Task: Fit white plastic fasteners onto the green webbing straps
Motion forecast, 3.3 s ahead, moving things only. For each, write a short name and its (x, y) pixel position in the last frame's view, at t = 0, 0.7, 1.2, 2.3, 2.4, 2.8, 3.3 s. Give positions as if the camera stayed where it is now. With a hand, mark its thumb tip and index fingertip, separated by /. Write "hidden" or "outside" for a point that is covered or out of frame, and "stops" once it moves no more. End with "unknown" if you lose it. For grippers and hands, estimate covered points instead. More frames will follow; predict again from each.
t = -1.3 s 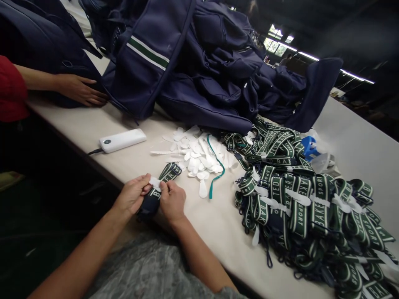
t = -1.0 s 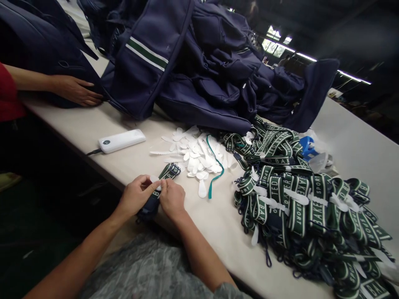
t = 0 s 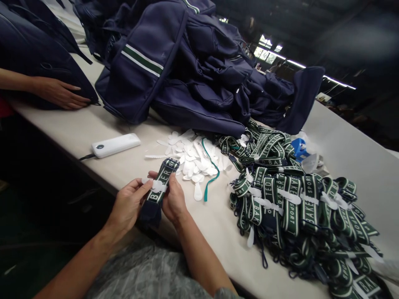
white plastic fastener: (156, 185) (154, 187) (148, 185) (158, 191) (157, 191) (156, 191) (145, 188)
left hand: (155, 182)/(151, 184) (161, 190)/(160, 187) (157, 187)/(155, 185) (163, 194)/(163, 192) (162, 194)/(162, 191) (161, 195)/(159, 192) (153, 190)/(144, 188)
right hand: (174, 171)/(156, 175) (169, 169)/(164, 169) (161, 181)/(161, 186) (169, 168)/(164, 173) (167, 169)/(163, 172) (159, 172)/(158, 178) (155, 187)/(162, 180)

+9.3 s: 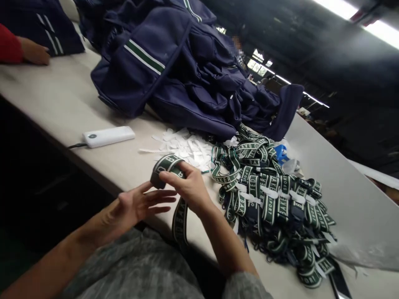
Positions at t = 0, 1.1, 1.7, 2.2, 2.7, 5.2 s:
green webbing strap: (171, 170) (119, 174) (145, 187) (109, 150) (131, 160) hidden
right hand: (160, 174)/(162, 171) (165, 206)/(167, 205) (144, 198)/(156, 189) (154, 194)/(152, 199) (133, 172)/(141, 173) unknown

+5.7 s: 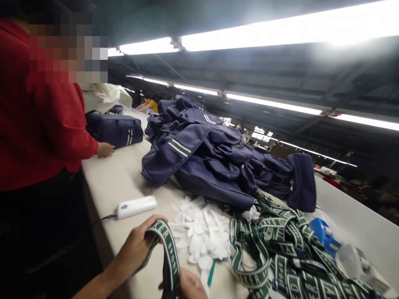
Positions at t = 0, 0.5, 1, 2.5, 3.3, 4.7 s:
green webbing strap: (168, 245) (172, 228) (160, 271) (154, 278) (167, 264) (128, 235)
left hand: (161, 227)/(168, 224) (161, 227)/(165, 220) (173, 282)/outside (165, 236)/(170, 230) (174, 251)/(173, 249) (138, 230)/(135, 230)

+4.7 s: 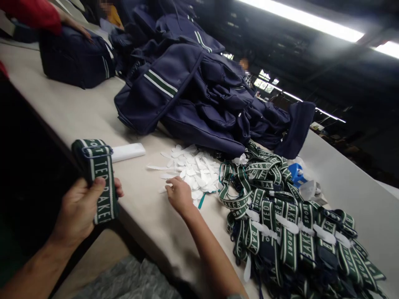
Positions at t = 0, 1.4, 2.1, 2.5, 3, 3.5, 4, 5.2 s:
green webbing strap: (100, 180) (159, 199) (145, 192) (138, 180) (142, 188) (142, 191) (132, 184) (140, 196)
white plastic fastener: (169, 185) (150, 189) (155, 199) (160, 186) (159, 187) (159, 187) (156, 183) (135, 175)
right hand: (167, 187)/(164, 184) (152, 196)/(156, 203) (157, 204)/(161, 207) (161, 184)/(160, 186) (160, 190)/(160, 192) (164, 186)/(157, 195) (167, 191)/(163, 175) (150, 191)/(145, 193)

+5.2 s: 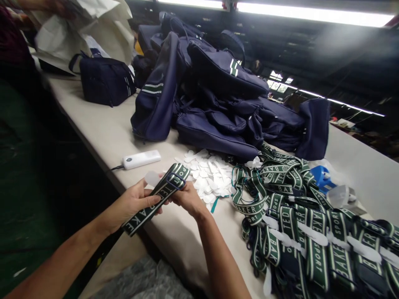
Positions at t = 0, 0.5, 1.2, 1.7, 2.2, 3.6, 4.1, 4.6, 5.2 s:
green webbing strap: (157, 198) (161, 194) (158, 190) (164, 207) (166, 210) (160, 208) (165, 202) (169, 196) (170, 195)
white plastic fastener: (153, 179) (155, 179) (163, 183) (171, 213) (165, 201) (159, 192) hidden hidden hidden
left hand: (164, 197)/(164, 185) (169, 190)/(167, 197) (164, 186)/(166, 184) (172, 205)/(170, 197) unknown
right hand: (165, 192)/(162, 195) (170, 188)/(169, 199) (169, 193)/(170, 194) (174, 216)/(170, 211) (164, 202)/(162, 204) (162, 194)/(158, 198) unknown

